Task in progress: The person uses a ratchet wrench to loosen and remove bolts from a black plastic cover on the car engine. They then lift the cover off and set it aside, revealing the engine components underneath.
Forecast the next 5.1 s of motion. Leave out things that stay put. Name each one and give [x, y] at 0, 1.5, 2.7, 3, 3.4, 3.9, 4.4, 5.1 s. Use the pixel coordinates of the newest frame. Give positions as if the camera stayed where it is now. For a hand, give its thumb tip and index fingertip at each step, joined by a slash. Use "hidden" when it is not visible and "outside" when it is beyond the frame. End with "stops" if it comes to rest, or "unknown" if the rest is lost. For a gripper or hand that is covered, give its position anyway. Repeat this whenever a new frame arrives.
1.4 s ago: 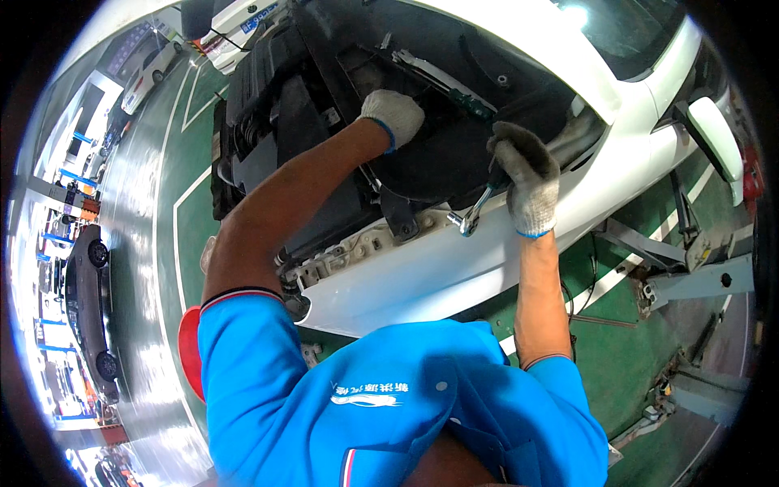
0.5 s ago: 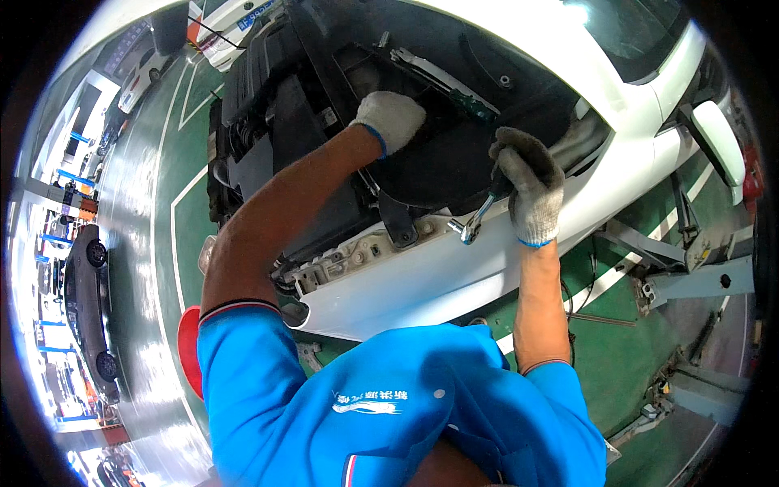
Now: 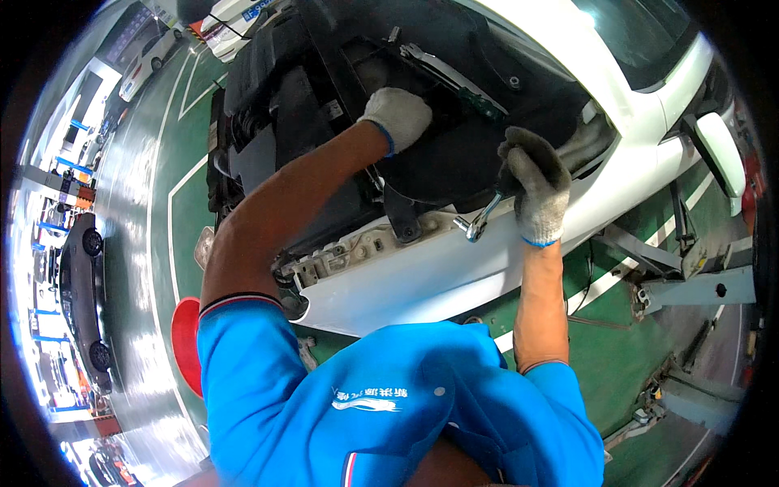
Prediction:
left hand: [412, 121]/[411, 118] [419, 125]/[417, 124] [426, 123]/[425, 118] [435, 125]/[437, 116] [435, 124]/[441, 113] [431, 123]/[435, 111] [434, 117]/[437, 108] [426, 121]/[431, 113]

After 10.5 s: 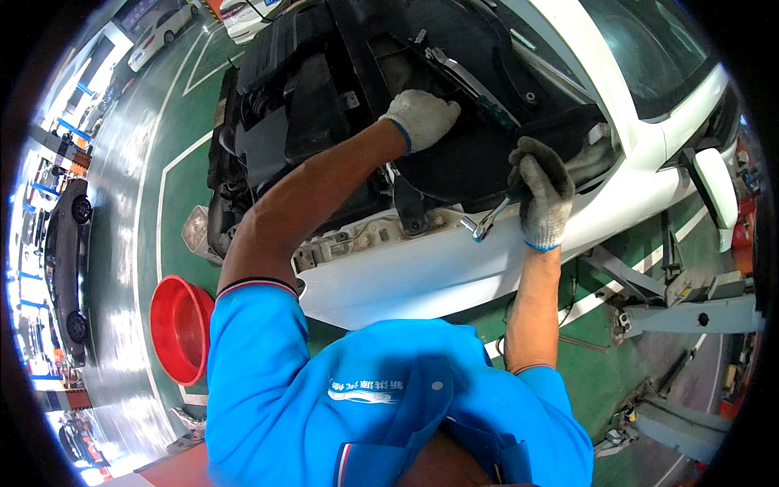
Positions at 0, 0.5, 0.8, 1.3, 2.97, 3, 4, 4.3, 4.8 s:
green-handled ratchet wrench: [504, 205] [504, 204] [505, 204] [502, 205] [510, 188] [511, 187] [524, 102] [504, 81] [462, 68]
flat metal forked pry tool: [472, 83] [472, 83] [472, 83] [472, 83] [472, 83] [472, 83] [472, 83] [472, 83] [479, 60]
left hand: [441, 121]/[445, 111] [442, 120]/[443, 114] [438, 124]/[437, 120] [435, 120]/[439, 117] [391, 158]/[384, 132] [392, 159]/[385, 133] [388, 161]/[385, 132] [390, 164]/[389, 135] [393, 166]/[393, 134]
right hand: [525, 162]/[525, 143] [526, 161]/[526, 142] [525, 161]/[526, 143] [523, 163]/[523, 144] [540, 155]/[542, 139] [541, 155]/[542, 139] [546, 103]/[557, 96] [524, 78]/[533, 77] [462, 63]/[469, 57]

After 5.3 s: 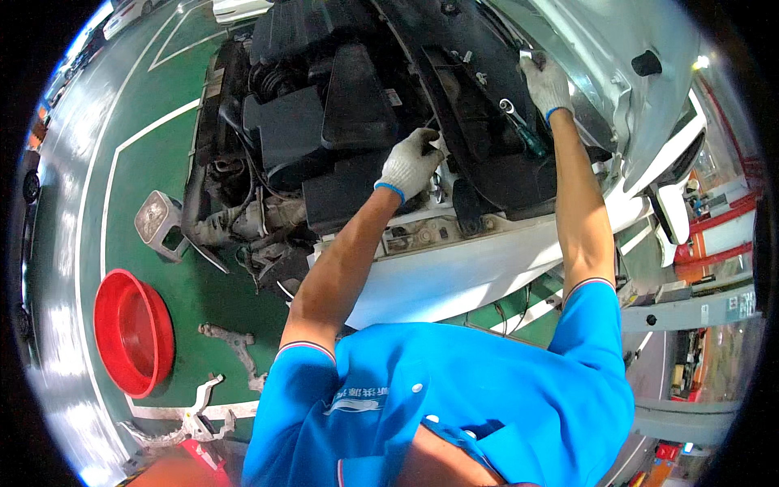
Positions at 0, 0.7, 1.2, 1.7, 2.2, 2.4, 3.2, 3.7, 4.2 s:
flat metal forked pry tool: [542, 75] [502, 202] [488, 211] [502, 221] [498, 217] [498, 217] [506, 226] [474, 220] [471, 229]
left hand: [440, 154]/[434, 140] [449, 160]/[451, 161] [454, 172]/[459, 173] [456, 179]/[460, 180] [453, 183]/[457, 188] [453, 182]/[461, 186] [455, 200]/[455, 202] [423, 222]/[437, 210] [444, 233]/[440, 231]
right hand: [522, 57]/[529, 57] [504, 229]/[507, 185] [495, 239]/[495, 198] [506, 258]/[509, 223] [502, 251]/[500, 214] [503, 250]/[501, 213] [502, 263]/[505, 222] [550, 203]/[560, 175] [490, 251]/[492, 239]

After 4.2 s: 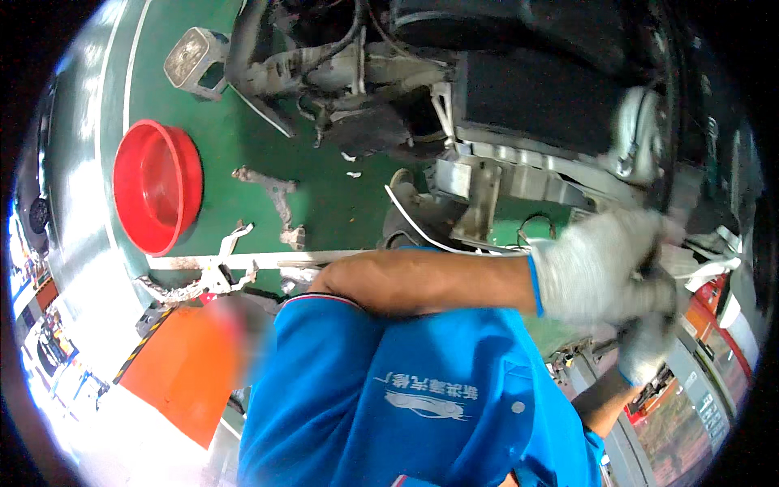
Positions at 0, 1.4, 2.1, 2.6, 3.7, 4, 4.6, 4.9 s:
flat metal forked pry tool: [651, 256] [662, 248] [672, 241] [672, 242] [648, 236] [643, 238] stops
left hand: [651, 278]/[640, 255] [670, 216]/[655, 227] [656, 190]/[642, 171] [661, 196]/[653, 177] [655, 193]/[652, 171] [648, 191]/[645, 165] [651, 188]/[646, 167] [655, 186]/[648, 166]
right hand: [652, 292]/[653, 268] [649, 305]/[670, 266] [673, 304]/[685, 265] [673, 309]/[683, 263] [625, 293]/[644, 269] [615, 291]/[637, 271] [627, 285]/[649, 256] [622, 282]/[638, 258]

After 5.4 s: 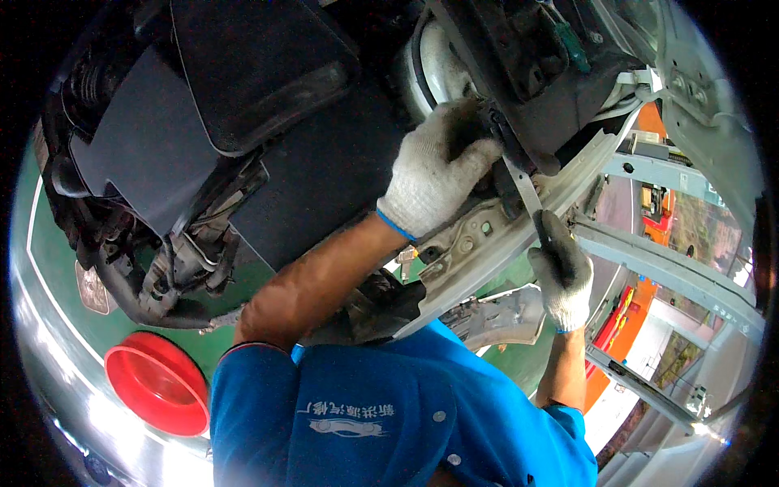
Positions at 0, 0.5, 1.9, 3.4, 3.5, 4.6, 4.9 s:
flat metal forked pry tool: [528, 195] [525, 190] [529, 199] [541, 98] [540, 98] outside outside
black plastic battery cover: [256, 69] [256, 69] [256, 69] [184, 54] [182, 51] [170, 53] [170, 53]
left hand: [489, 146]/[471, 110] [493, 126]/[480, 109] unknown
right hand: [532, 256]/[543, 217] [532, 250]/[539, 211] [527, 262]/[542, 223] [558, 183]/[572, 128] [558, 185]/[572, 129] [475, 30]/outside [478, 29]/outside

